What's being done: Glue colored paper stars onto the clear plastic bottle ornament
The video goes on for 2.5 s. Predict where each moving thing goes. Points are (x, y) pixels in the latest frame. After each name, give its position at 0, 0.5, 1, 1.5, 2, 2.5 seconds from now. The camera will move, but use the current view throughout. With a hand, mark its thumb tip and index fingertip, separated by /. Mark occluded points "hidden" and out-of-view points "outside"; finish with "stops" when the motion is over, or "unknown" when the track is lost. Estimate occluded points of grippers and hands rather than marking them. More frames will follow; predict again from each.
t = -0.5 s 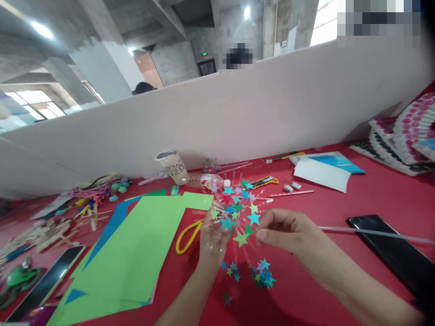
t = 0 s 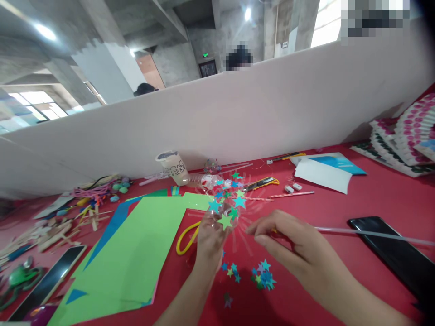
clear plastic bottle ornament with paper stars: (224, 210) (226, 210) (234, 219) (231, 215) (233, 216) (236, 216)
left hand: (228, 224)/(216, 220) (231, 225)/(219, 216) (230, 226)/(222, 216) (235, 229)/(222, 216) (236, 228)/(224, 211) (237, 230)/(225, 214)
right hand: (262, 237)/(259, 243) (267, 247)/(263, 261) (269, 234)/(265, 238) (282, 230)/(271, 230) (269, 235)/(256, 229) (272, 229)/(262, 230)

